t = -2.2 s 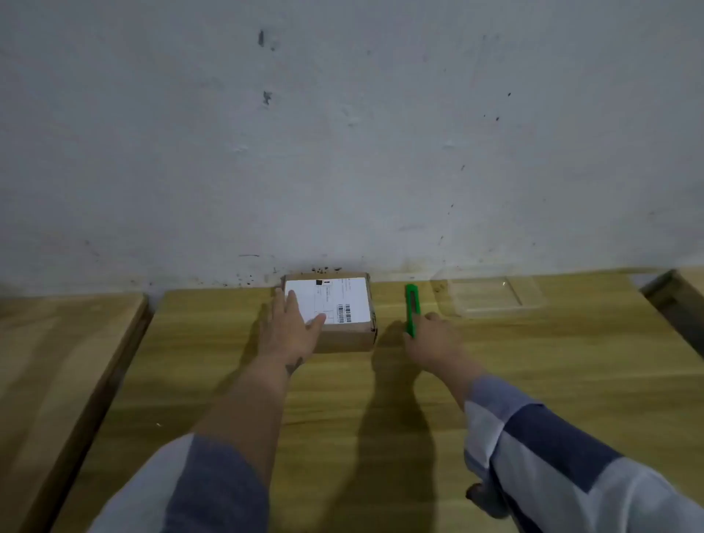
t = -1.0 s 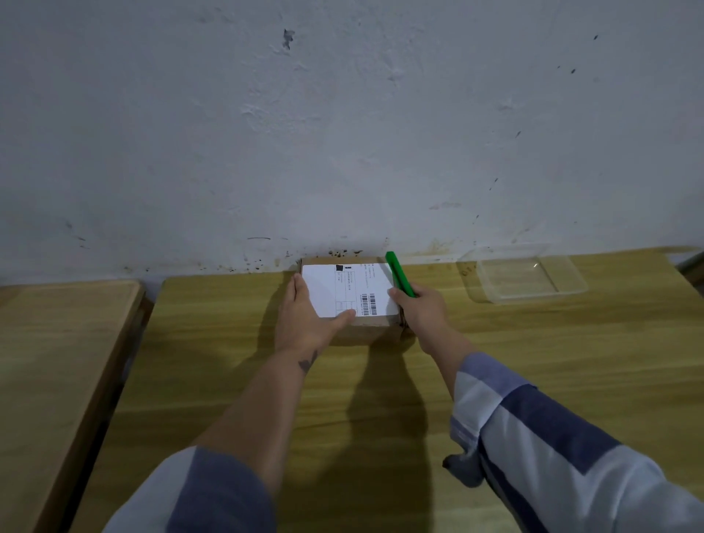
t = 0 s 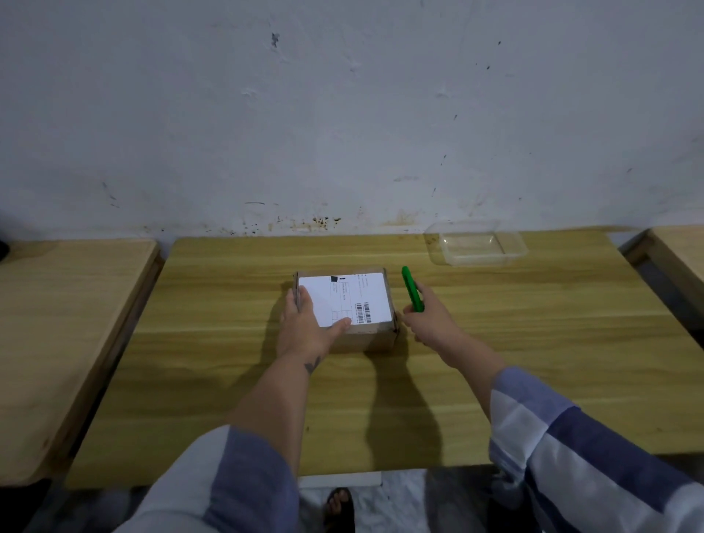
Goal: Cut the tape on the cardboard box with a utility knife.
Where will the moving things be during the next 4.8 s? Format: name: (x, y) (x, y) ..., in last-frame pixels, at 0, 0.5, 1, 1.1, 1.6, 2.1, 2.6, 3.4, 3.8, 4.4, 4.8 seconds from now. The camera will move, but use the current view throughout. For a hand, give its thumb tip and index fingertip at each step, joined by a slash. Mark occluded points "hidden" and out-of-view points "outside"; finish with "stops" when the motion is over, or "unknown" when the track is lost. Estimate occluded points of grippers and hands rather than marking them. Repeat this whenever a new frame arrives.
cardboard box with white label: (345, 307) (345, 308) (345, 309) (344, 309) (346, 310) (347, 311) (347, 303) (348, 293) stops
green utility knife: (414, 291) (404, 293) (394, 286) (393, 286) (406, 325) (422, 318) (401, 302) (362, 303) (352, 306) (406, 277) (411, 306)
left hand: (347, 315)/(296, 282) (346, 316)/(296, 283) (345, 316)/(296, 283) (346, 317)/(296, 284) (348, 317)/(297, 284) (349, 317)/(298, 284) (341, 338)/(295, 279) (335, 329)/(299, 274) (334, 328)/(299, 274) (328, 292)/(291, 264) (354, 271)/(349, 241)
right hand: (404, 316)/(413, 278) (406, 303)/(409, 274) (397, 307)/(399, 275) (398, 305)/(398, 278) (418, 343)/(406, 313) (426, 333)/(422, 296) (388, 313)/(393, 289) (370, 309)/(363, 293) (371, 299)/(354, 287) (392, 304)/(416, 281) (383, 301)/(412, 304)

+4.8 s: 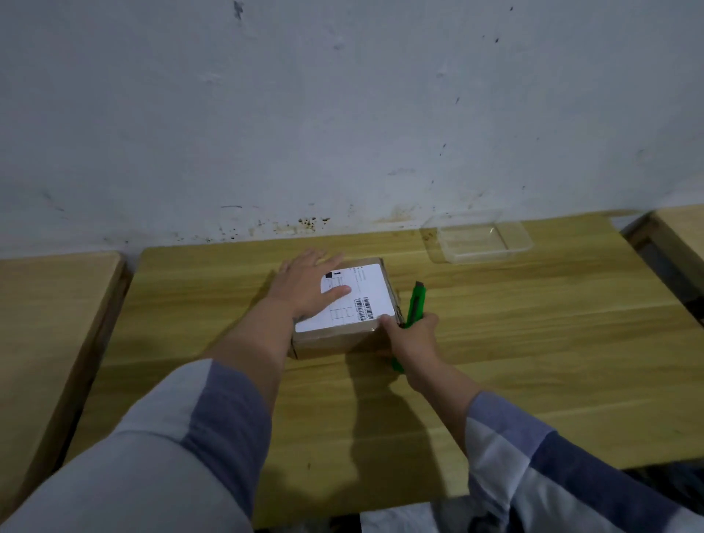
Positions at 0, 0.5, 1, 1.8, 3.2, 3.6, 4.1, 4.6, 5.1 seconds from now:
cardboard box with white label: (345, 304) (343, 282) (344, 288) (356, 298) stops
green utility knife: (412, 319) (400, 263) (384, 249) (404, 279) (393, 261) (400, 280) (406, 303) (412, 325) (433, 347)
left hand: (347, 284)/(340, 248) (343, 269)/(320, 234) (346, 283)/(303, 254) (373, 339)/(351, 283) (365, 332)/(349, 281) (368, 334)/(349, 280) (364, 334)/(347, 282) (370, 335)/(346, 281) (371, 335)/(347, 280)
right hand: (382, 315)/(413, 315) (382, 265)/(392, 267) (368, 257)/(373, 254) (404, 291)/(399, 271) (401, 278)/(398, 250) (403, 300)/(400, 270) (419, 325)/(408, 285) (423, 349)/(414, 302) (451, 368)/(423, 325)

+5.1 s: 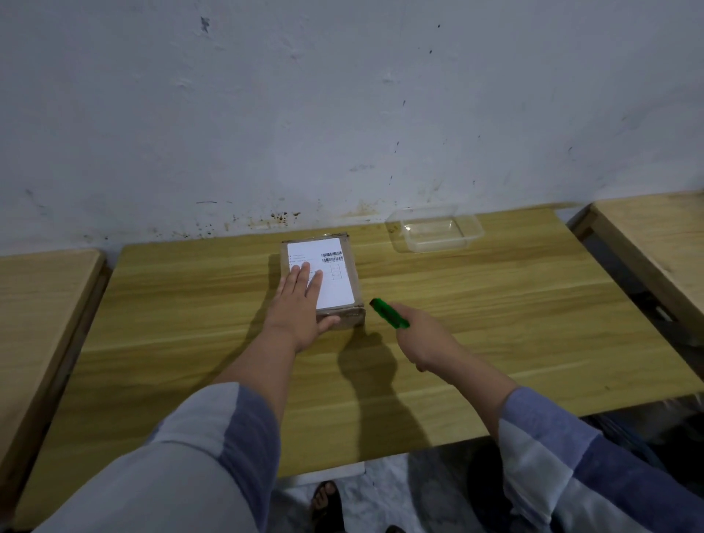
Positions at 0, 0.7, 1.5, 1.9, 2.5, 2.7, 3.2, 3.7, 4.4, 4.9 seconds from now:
green utility knife: (392, 315) (376, 256) (359, 246) (360, 250) (365, 262) (367, 272) (371, 281) (376, 296) (396, 317) (365, 307)
left hand: (339, 312)/(316, 264) (353, 281)/(332, 247) (352, 277)/(333, 249) (351, 278)/(333, 249) (348, 277)/(332, 250) (347, 278)/(333, 249) (349, 278)/(333, 250) (349, 279)/(334, 250) (349, 278)/(333, 251) (318, 320)/(304, 274)
right hand: (406, 332)/(383, 299) (381, 270)/(379, 240) (372, 262)/(367, 233) (367, 269)/(366, 237) (370, 274)/(370, 246) (375, 289)/(370, 257) (384, 299)/(376, 264) (388, 309)/(380, 278) (406, 322)/(390, 296) (374, 311)/(368, 302)

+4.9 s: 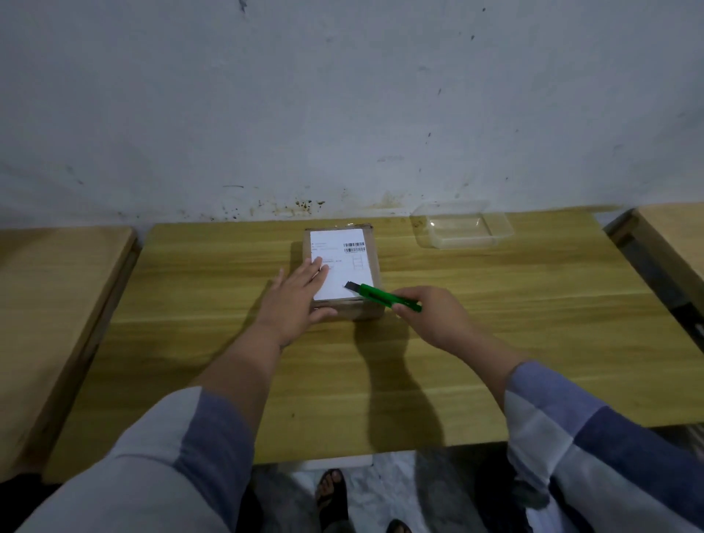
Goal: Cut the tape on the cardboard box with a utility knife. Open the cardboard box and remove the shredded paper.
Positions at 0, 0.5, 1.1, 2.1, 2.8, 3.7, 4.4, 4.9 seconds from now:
cardboard box with white label: (343, 270) (343, 271) (342, 270) (341, 271) (344, 280) (342, 286) (336, 302) (335, 302)
green utility knife: (385, 297) (353, 293) (376, 292) (429, 275) (399, 234) (403, 251) stops
left hand: (337, 307)/(324, 260) (334, 306)/(321, 261) (332, 305)/(320, 261) (356, 261)/(340, 235) (358, 263)/(341, 234) (339, 279)/(317, 241) (329, 342)/(278, 295) (324, 344)/(282, 299)
right hand: (394, 302)/(388, 292) (377, 287)/(364, 277) (417, 287)/(387, 272) (425, 287)/(433, 273) (392, 247)/(409, 245) (375, 260)/(374, 242) (378, 309)/(387, 280) (344, 332)/(339, 306)

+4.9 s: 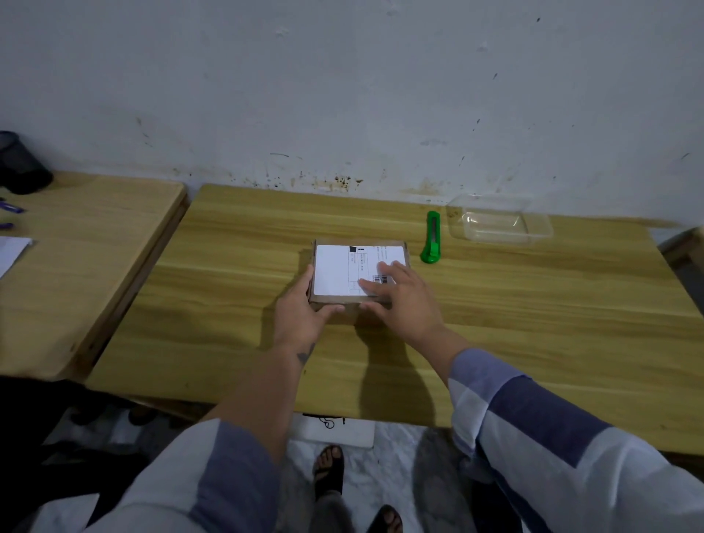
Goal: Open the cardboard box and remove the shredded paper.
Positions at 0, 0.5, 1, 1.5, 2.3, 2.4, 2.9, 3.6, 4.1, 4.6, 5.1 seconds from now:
cardboard box with white label: (359, 278) (358, 277) (365, 285) (360, 265) (362, 264) (362, 263) (361, 256) stops
bunch of white shredded paper: hidden (357, 278) (357, 278) (357, 278) (357, 278) (357, 278) (357, 278) (361, 276) (361, 279) (369, 260) (486, 239)
left hand: (343, 310)/(309, 263) (348, 295)/(312, 255) (325, 255)/(320, 238) (308, 205)/(303, 160) (314, 193)/(308, 157) (315, 194)/(308, 157) (352, 255)/(353, 229) (355, 301)/(358, 244) (346, 300)/(355, 257) (355, 275)/(364, 239) (471, 253)/(479, 217)
right hand: (363, 302)/(362, 278) (368, 282)/(370, 270) (417, 255)/(417, 234) (414, 202)/(413, 170) (410, 198)/(409, 178) (402, 212)/(402, 189) (398, 268)/(398, 243) (365, 297)/(370, 251) (356, 294)/(365, 263) (370, 262)/(372, 244) (487, 244)/(487, 231)

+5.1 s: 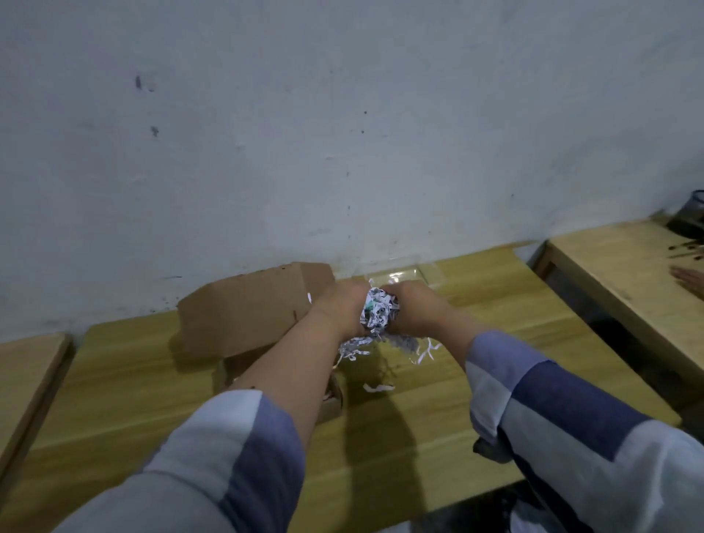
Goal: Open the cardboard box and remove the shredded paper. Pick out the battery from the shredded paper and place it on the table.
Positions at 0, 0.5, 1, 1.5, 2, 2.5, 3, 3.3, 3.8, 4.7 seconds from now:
bunch of white shredded paper: (378, 315) (477, 356) (483, 365) (490, 381) (483, 384) (483, 382) (484, 374) (485, 373) (485, 385) (495, 378)
mint green battery pack: hidden hidden hidden (470, 352) (465, 354) (469, 339) (517, 301) (523, 313) (540, 319) (540, 319)
mint green battery pack: hidden hidden hidden (453, 371) (453, 371) (453, 371) (453, 371) (453, 371) (444, 373) (461, 335)
left hand: (372, 330)/(370, 293) (464, 373)/(458, 328) (494, 382)/(460, 332) (454, 388)/(440, 372) (445, 369)/(440, 361) (443, 372)/(430, 362) (441, 370)/(433, 360) (442, 369)/(433, 361) (449, 379)/(434, 361) (473, 353)/(451, 347)
right hand: (380, 320)/(379, 306) (481, 366)/(470, 346) (492, 368)/(477, 328) (519, 376)/(507, 364) (469, 337)/(469, 345) (468, 341)/(458, 332) (507, 299)/(509, 294) (510, 316)/(516, 311) (456, 373)/(448, 366) (457, 328)/(479, 318)

